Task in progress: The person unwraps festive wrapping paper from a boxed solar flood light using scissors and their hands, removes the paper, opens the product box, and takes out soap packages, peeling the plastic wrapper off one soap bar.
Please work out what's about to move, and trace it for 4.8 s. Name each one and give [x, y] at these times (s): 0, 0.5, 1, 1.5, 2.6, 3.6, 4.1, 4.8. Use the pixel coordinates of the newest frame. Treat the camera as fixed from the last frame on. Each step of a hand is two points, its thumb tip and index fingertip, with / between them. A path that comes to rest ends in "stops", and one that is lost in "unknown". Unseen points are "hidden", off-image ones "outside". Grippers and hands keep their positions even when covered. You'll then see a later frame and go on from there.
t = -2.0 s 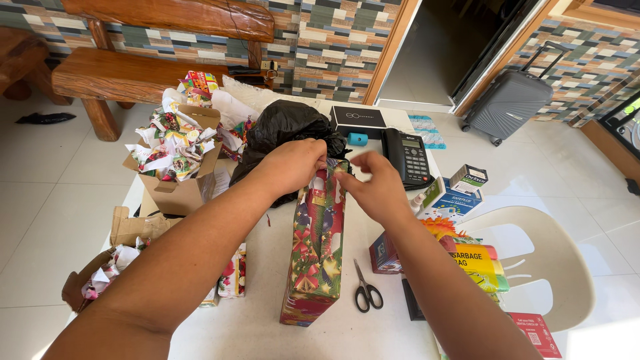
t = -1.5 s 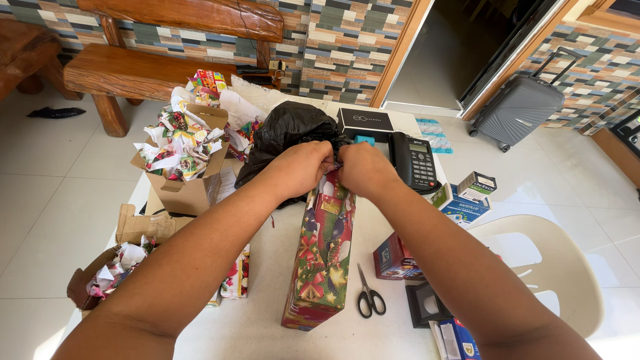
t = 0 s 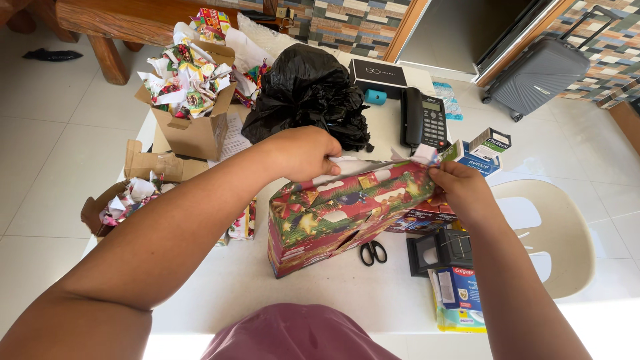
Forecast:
box wrapped in red Christmas paper: [345, 213] [343, 212] [340, 206] [339, 215] [329, 213] [321, 210] stops
black-handled scissors: [372, 250] [372, 250] [372, 250] [378, 259] [386, 264] stops
left hand: [338, 173]/[336, 163] [339, 166]/[337, 156] [324, 157]/[323, 149] [324, 165]/[320, 159] [308, 148]/[311, 126] [306, 183]/[300, 163] [272, 159]/[282, 150] [253, 147]/[269, 149]
right hand: [434, 171]/[426, 174] [440, 195]/[432, 202] [386, 243]/[393, 237] [370, 271]/[392, 254] [349, 185]/[350, 170] [333, 199]/[343, 165] [329, 208]/[341, 163] [330, 209]/[342, 164]

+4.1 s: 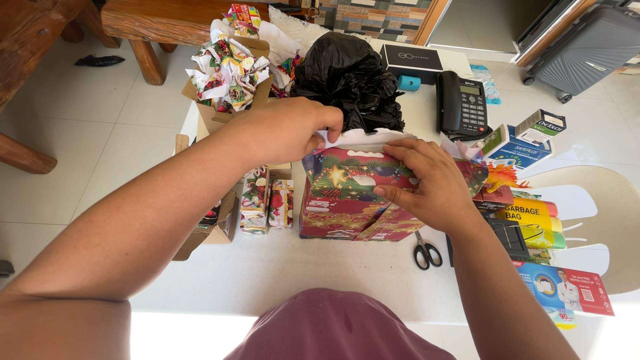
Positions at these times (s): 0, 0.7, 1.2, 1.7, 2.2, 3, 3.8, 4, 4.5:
box wrapped in red Christmas paper: [368, 192] [368, 192] [372, 193] [373, 195] [385, 199] [400, 199] [398, 190] [374, 182] [378, 183]
left hand: [319, 146]/[329, 138] [300, 135]/[316, 137] [294, 138]/[311, 141] [343, 160]/[335, 145] [352, 194]/[356, 180] [344, 206]/[351, 211] [432, 214]/[438, 177] [467, 208]/[467, 190] [458, 204]/[456, 207]
right hand: [377, 194]/[388, 149] [378, 195]/[388, 150] [388, 202]/[392, 167] [393, 203]/[403, 188] [412, 210]/[444, 178] [473, 209]/[478, 208] [505, 160]/[506, 157] [482, 169]/[488, 170] [479, 160]/[487, 165]

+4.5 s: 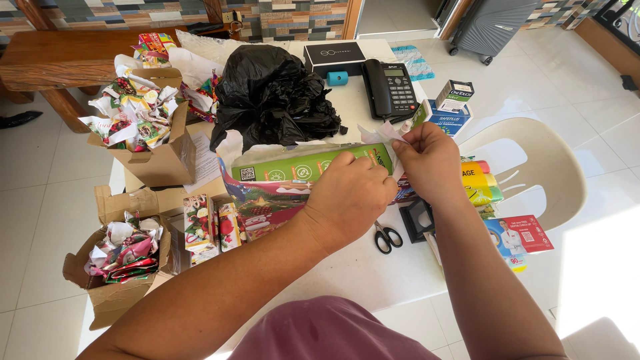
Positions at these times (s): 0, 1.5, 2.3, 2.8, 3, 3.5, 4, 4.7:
box wrapped in red Christmas paper: [305, 190] [320, 205] [320, 186] [322, 206] [321, 210] [312, 232] [299, 238] [298, 236]
left hand: [377, 193]/[375, 197] [317, 166]/[326, 144] [276, 151]/[282, 149] [281, 183]/[281, 181] [282, 188]/[282, 186] [281, 249]/[277, 246] [271, 292]/[269, 290] [272, 308]/[269, 300]
right hand: [396, 143]/[405, 145] [416, 158]/[409, 160] [394, 191]/[393, 174] [379, 228]/[393, 189] [396, 230]/[403, 198] [369, 262]/[389, 232] [353, 290]/[383, 268] [303, 299]/[302, 284]

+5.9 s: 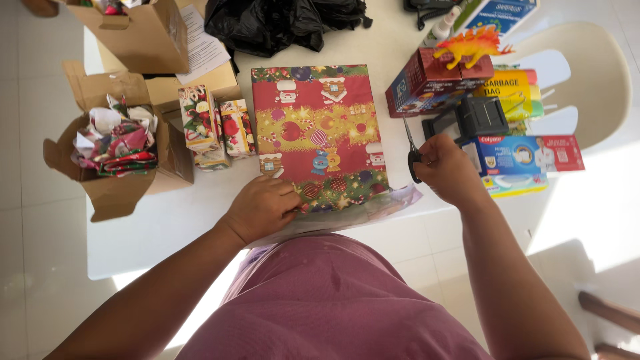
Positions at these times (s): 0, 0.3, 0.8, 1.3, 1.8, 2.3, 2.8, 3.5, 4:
box wrapped in red Christmas paper: [320, 142] [310, 137] [300, 142] [301, 138] [300, 137] [295, 139] [295, 141] [295, 142] [290, 142]
black-handled scissors: [413, 155] [368, 212] [312, 245] [300, 227] [297, 225] [294, 211] [292, 203] [289, 200] [287, 189]
left hand: [296, 211]/[293, 206] [291, 211]/[291, 202] [283, 213]/[284, 205] [282, 212]/[282, 205] [281, 212]/[279, 206] [278, 210]/[276, 204] [278, 208]/[271, 205] [275, 211]/[267, 207] [269, 212]/[266, 208]
right hand: [416, 167]/[426, 154] [374, 219]/[382, 210] [318, 244]/[317, 244] [308, 227]/[306, 226] [302, 226]/[305, 225] [298, 209]/[303, 213] [297, 199]/[300, 204] [295, 201]/[300, 202] [298, 185]/[300, 192]

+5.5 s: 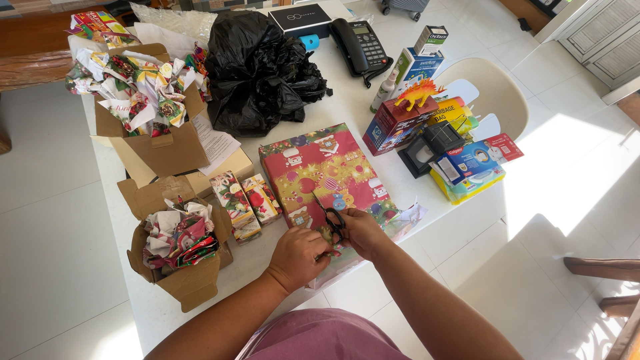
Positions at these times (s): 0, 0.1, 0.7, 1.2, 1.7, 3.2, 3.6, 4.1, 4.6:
black-handled scissors: [331, 217] [329, 215] [326, 212] [323, 205] [320, 203] [316, 191] [313, 185] [313, 185] [305, 177]
right hand: [332, 213]/[334, 219] [330, 209]/[332, 215] [325, 209]/[326, 212] [323, 198]/[325, 203] [322, 199]/[324, 202] [313, 187]/[318, 191] [310, 178]/[315, 185] [309, 180]/[313, 184] [302, 171]/[309, 177]

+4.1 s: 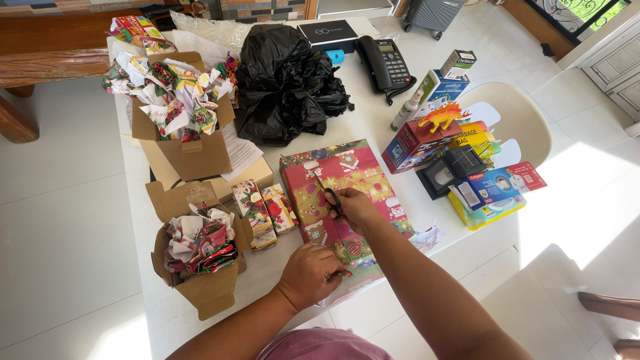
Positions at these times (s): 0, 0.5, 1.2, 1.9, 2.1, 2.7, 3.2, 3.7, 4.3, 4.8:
black-handled scissors: [330, 198] [323, 189] [326, 175] [328, 182] [331, 179] [340, 197] [324, 185] [322, 184] [320, 175] [323, 169]
left hand: [340, 278]/[339, 274] [337, 278]/[336, 275] [337, 278]/[336, 274] [338, 281]/[335, 271] [332, 245]/[340, 238] [325, 228]/[328, 227] [320, 231]/[324, 230] [322, 230]/[325, 230] [320, 231]/[324, 231] [316, 233]/[320, 230]
right hand: [327, 193]/[330, 196] [321, 183]/[326, 190] [325, 168]/[326, 178] [326, 172]/[327, 186] [332, 169]/[331, 183] [341, 185]/[340, 199] [324, 174]/[324, 189] [321, 173]/[323, 183] [318, 166]/[320, 176] [323, 162]/[328, 170]

